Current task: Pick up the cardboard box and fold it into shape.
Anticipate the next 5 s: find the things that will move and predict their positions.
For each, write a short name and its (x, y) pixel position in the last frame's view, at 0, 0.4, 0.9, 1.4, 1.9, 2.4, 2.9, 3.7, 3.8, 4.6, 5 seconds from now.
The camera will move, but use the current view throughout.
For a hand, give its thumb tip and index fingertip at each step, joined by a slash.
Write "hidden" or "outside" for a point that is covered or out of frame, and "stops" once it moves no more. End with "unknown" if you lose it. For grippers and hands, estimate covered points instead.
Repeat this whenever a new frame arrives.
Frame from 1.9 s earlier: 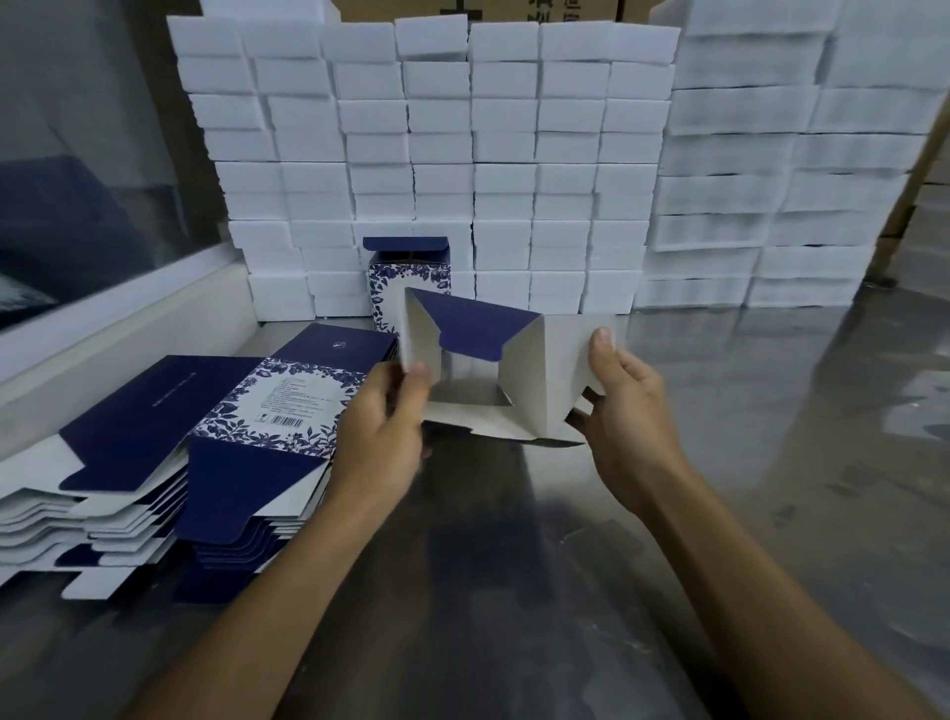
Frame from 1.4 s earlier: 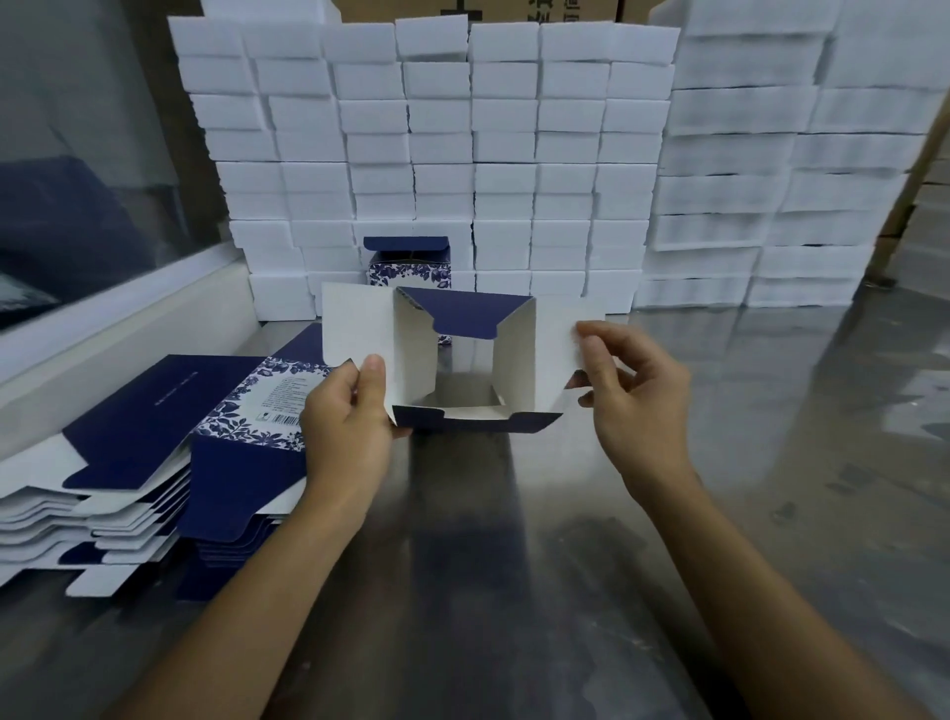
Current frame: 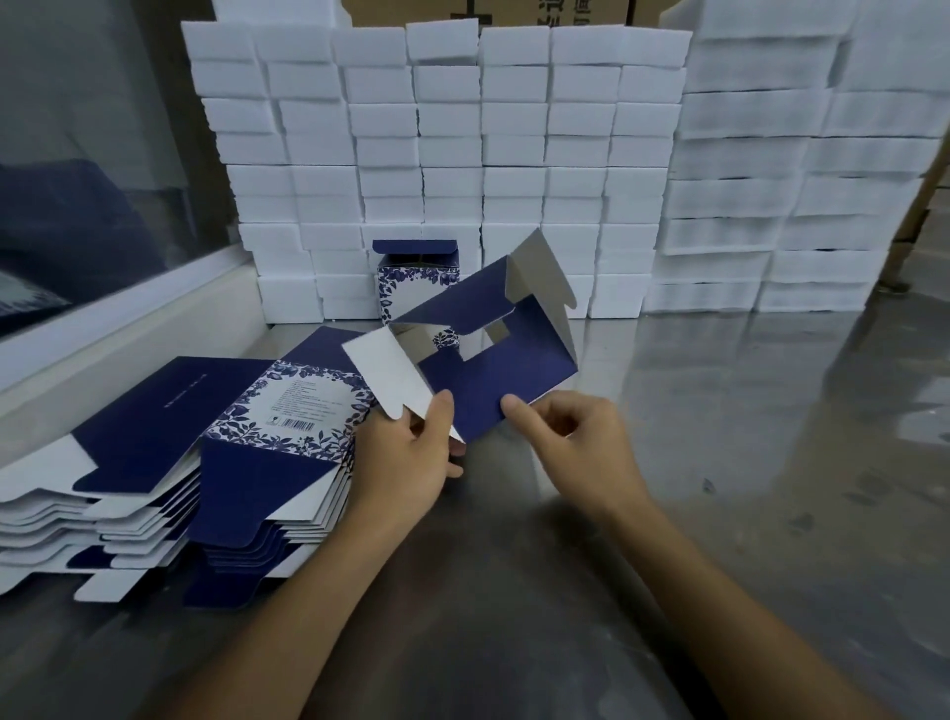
navy floral cardboard box: (472, 344) (475, 353) (481, 355) (485, 358) (520, 390) (472, 377) (482, 383) (472, 383) (472, 382) (493, 403) (495, 399)
left hand: (439, 393)/(447, 426) (460, 411)/(473, 425) (455, 409)/(469, 440) (455, 409)/(464, 439) (470, 414)/(446, 414) (457, 384)/(429, 366) (465, 380)/(439, 388) (453, 369)/(427, 382) (449, 366)/(426, 379) (439, 383)/(419, 421) (455, 407)/(423, 440)
right hand: (509, 394)/(519, 434) (489, 415)/(495, 464) (538, 384)/(525, 432) (570, 379)/(556, 426) (580, 357)/(588, 339) (552, 374)/(531, 357) (546, 380)/(553, 393) (517, 436)/(522, 423) (522, 443)/(524, 422) (560, 344)/(565, 381) (561, 349)/(568, 379)

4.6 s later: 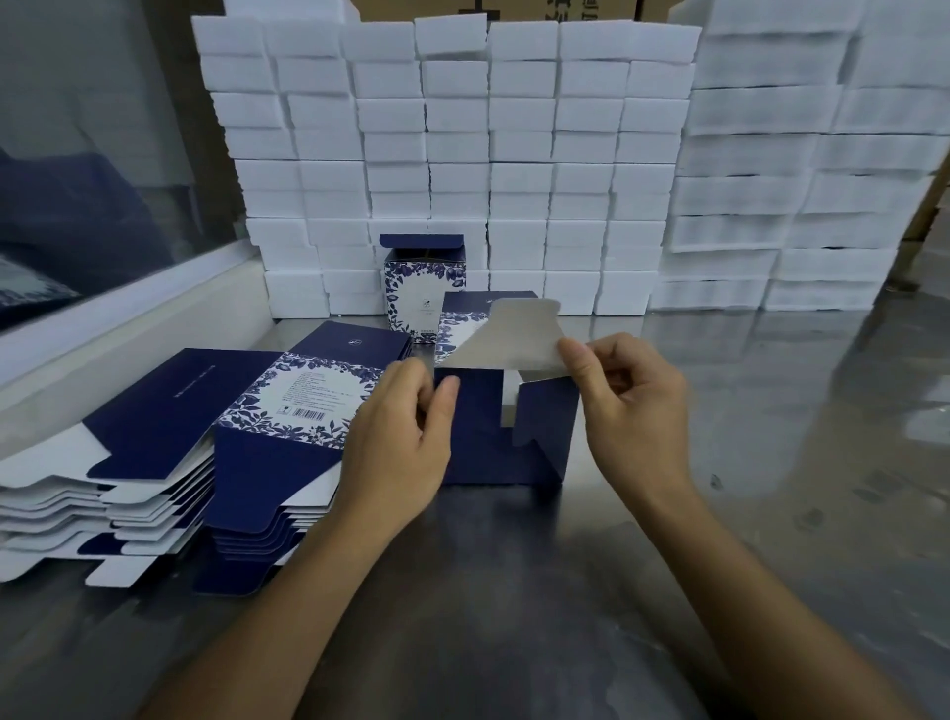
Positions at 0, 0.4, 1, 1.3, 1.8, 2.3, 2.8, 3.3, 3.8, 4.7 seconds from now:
navy floral cardboard box: (502, 395) (503, 391) (505, 383) (487, 382) (492, 380) (514, 368) (507, 387) (500, 381) (495, 397) (491, 351)
left hand: (447, 375)/(428, 412) (463, 399)/(430, 432) (464, 439)/(438, 462) (466, 425)/(434, 470) (461, 382)/(451, 343) (467, 380)/(473, 362) (480, 399)/(468, 358) (494, 437)/(436, 344) (473, 414)/(418, 362) (464, 385)/(419, 357)
right hand: (569, 336)/(574, 372) (570, 341)/(577, 371) (578, 344)/(574, 361) (569, 380)/(557, 347) (553, 375)/(558, 361) (503, 381)/(482, 375) (533, 373)/(527, 363) (532, 396)/(563, 342) (508, 408)/(556, 379) (558, 392)/(570, 372)

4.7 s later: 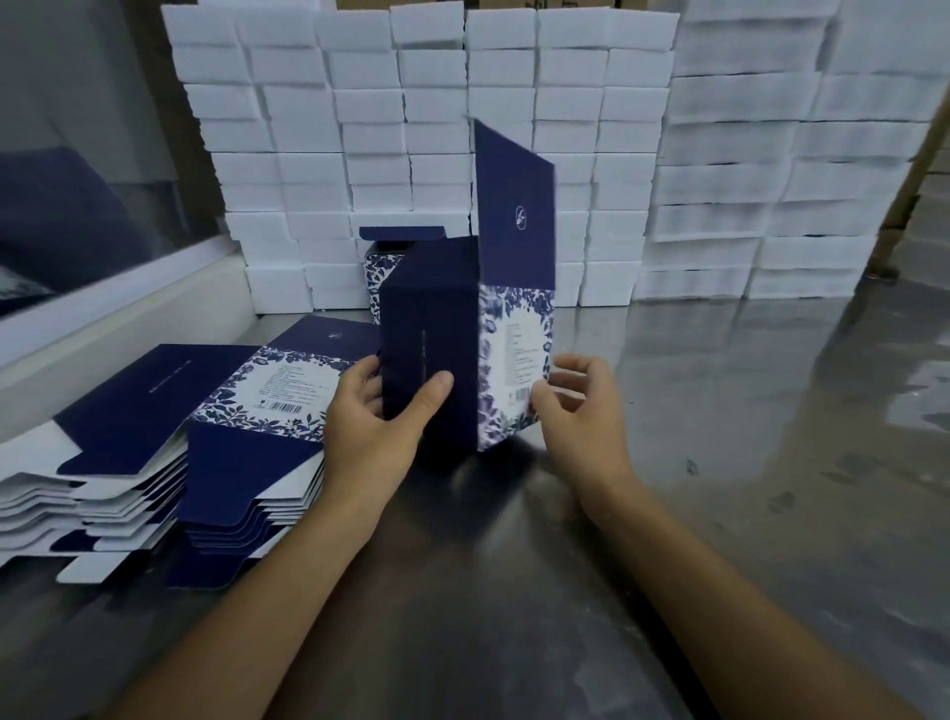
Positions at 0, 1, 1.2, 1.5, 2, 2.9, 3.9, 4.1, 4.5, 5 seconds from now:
navy floral cardboard box: (468, 341) (498, 351) (498, 353) (483, 348) (476, 339) (459, 351) (482, 349) (484, 350) (483, 384) (498, 388)
left hand: (439, 376)/(395, 349) (494, 456)/(437, 386) (491, 457)/(434, 393) (487, 453)/(427, 398) (490, 425)/(405, 336) (398, 334)/(447, 361) (459, 393)/(437, 430) (449, 373)/(437, 393) (426, 367)/(430, 376) (437, 375)/(400, 337)
right hand: (536, 382)/(546, 361) (566, 360)/(571, 401) (565, 359)/(574, 410) (523, 375)/(536, 437) (526, 353)/(499, 375) (560, 332)/(551, 331) (547, 318)/(555, 315) (558, 316)/(556, 319) (565, 331)/(562, 353) (591, 326)/(534, 340)

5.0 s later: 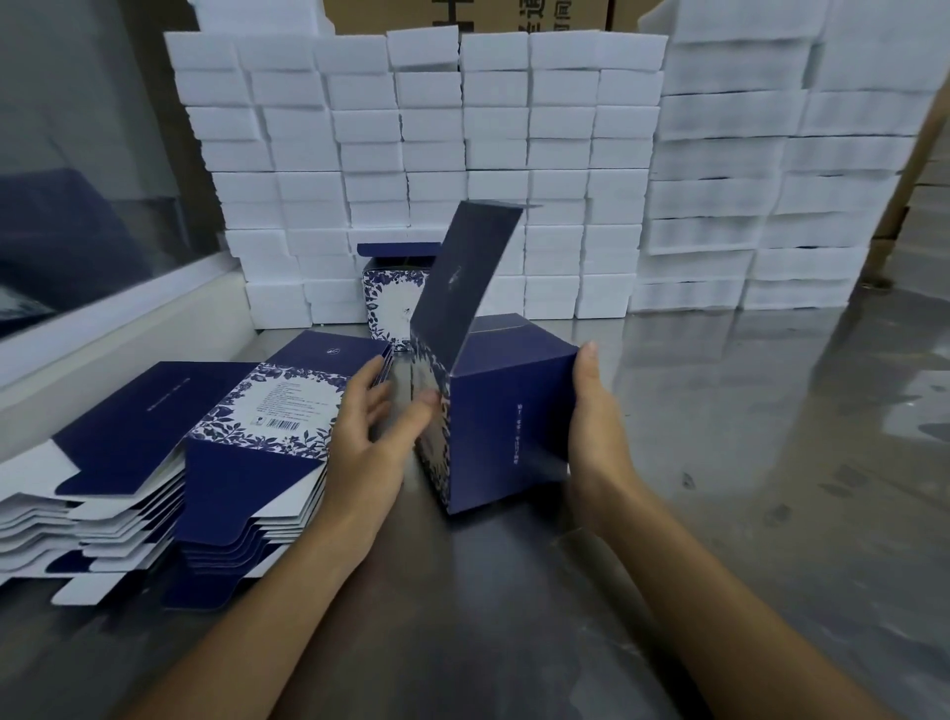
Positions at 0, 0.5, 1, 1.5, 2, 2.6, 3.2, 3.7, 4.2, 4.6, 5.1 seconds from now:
navy floral cardboard box: (493, 404) (475, 395) (473, 406) (480, 400) (485, 402) (485, 409) (482, 406) (463, 408) (465, 394) (460, 406) (463, 413)
left hand: (433, 392)/(396, 354) (448, 401)/(404, 358) (418, 388)/(406, 368) (434, 394)/(404, 328) (429, 387)/(434, 355) (423, 383)/(428, 354) (420, 382)/(424, 352) (383, 375)/(396, 347) (452, 401)/(421, 333) (418, 387)/(407, 336) (425, 386)/(415, 340)
right hand: (584, 342)/(529, 356) (569, 347)/(525, 367) (545, 356)/(545, 353) (529, 366)/(529, 322) (455, 391)/(444, 369) (495, 379)/(501, 367) (520, 363)/(527, 363) (520, 366)/(552, 326) (538, 380)/(519, 391) (493, 416)/(546, 342) (555, 362)/(522, 407)

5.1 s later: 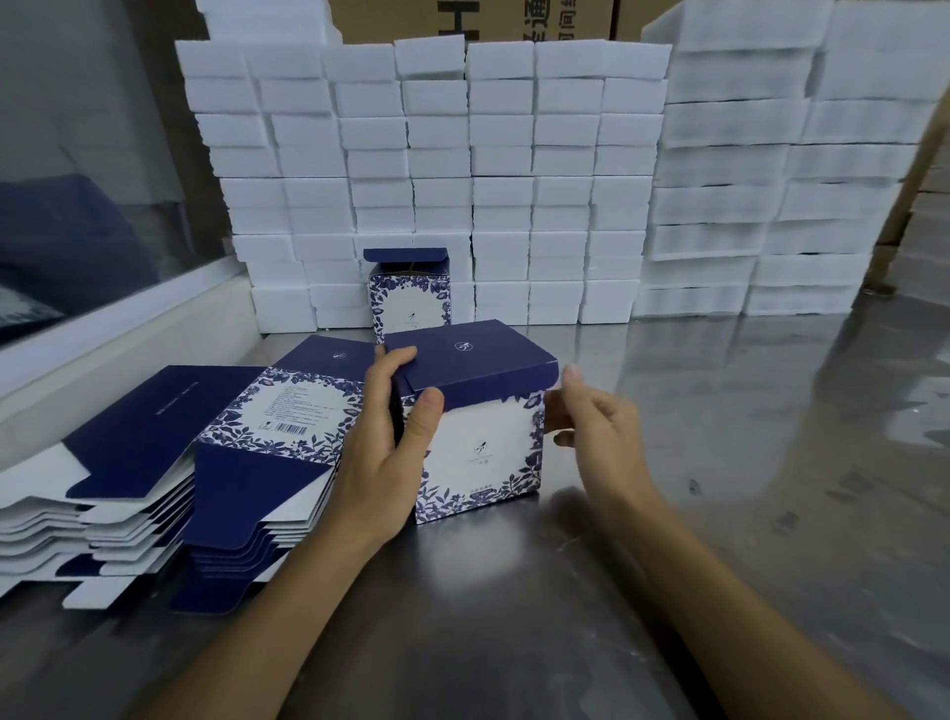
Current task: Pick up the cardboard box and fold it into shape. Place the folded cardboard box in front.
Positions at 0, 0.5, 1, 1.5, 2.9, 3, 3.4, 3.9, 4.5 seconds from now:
navy floral cardboard box: (472, 419) (493, 416) (517, 418) (496, 412) (496, 385) (495, 370) (475, 331) (445, 301) (471, 299)
left hand: (435, 391)/(424, 345) (440, 395)/(441, 363) (447, 389)/(452, 363) (446, 385)/(445, 360) (455, 414)/(449, 368) (453, 423)/(448, 400) (368, 439)/(343, 406) (367, 435)/(346, 402) (372, 429)/(348, 399)
right hand: (562, 368)/(529, 412) (518, 376)/(509, 362) (477, 389)/(466, 379) (506, 382)/(522, 366) (472, 415)/(474, 347) (488, 415)/(489, 339) (484, 362)/(496, 297) (457, 331)/(468, 271) (442, 395)/(459, 392)

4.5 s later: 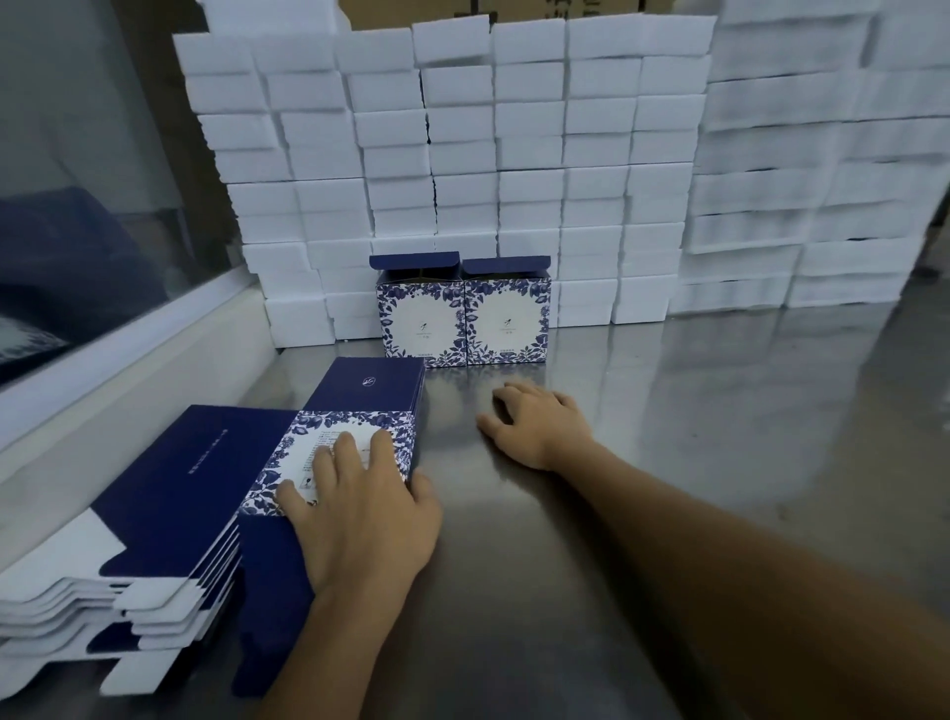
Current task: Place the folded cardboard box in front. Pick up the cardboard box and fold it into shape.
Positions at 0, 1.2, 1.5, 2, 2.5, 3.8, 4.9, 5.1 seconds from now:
navy floral cardboard box: (267, 478) (273, 491) (250, 460) (508, 412) (546, 463) (618, 461) (614, 446) (600, 448)
left hand: (416, 460)/(385, 426) (363, 468)/(365, 441) (350, 460)/(378, 415) (552, 492)/(565, 530) (455, 441)/(414, 397) (572, 433)/(588, 403) (511, 434)/(496, 406) (498, 423)/(502, 434)
right hand: (481, 412)/(496, 407) (594, 446)/(586, 447) (573, 450)/(570, 464) (549, 442)/(546, 477) (642, 419)/(622, 424) (587, 423)/(567, 362) (710, 363)/(647, 368) (594, 412)/(606, 343)

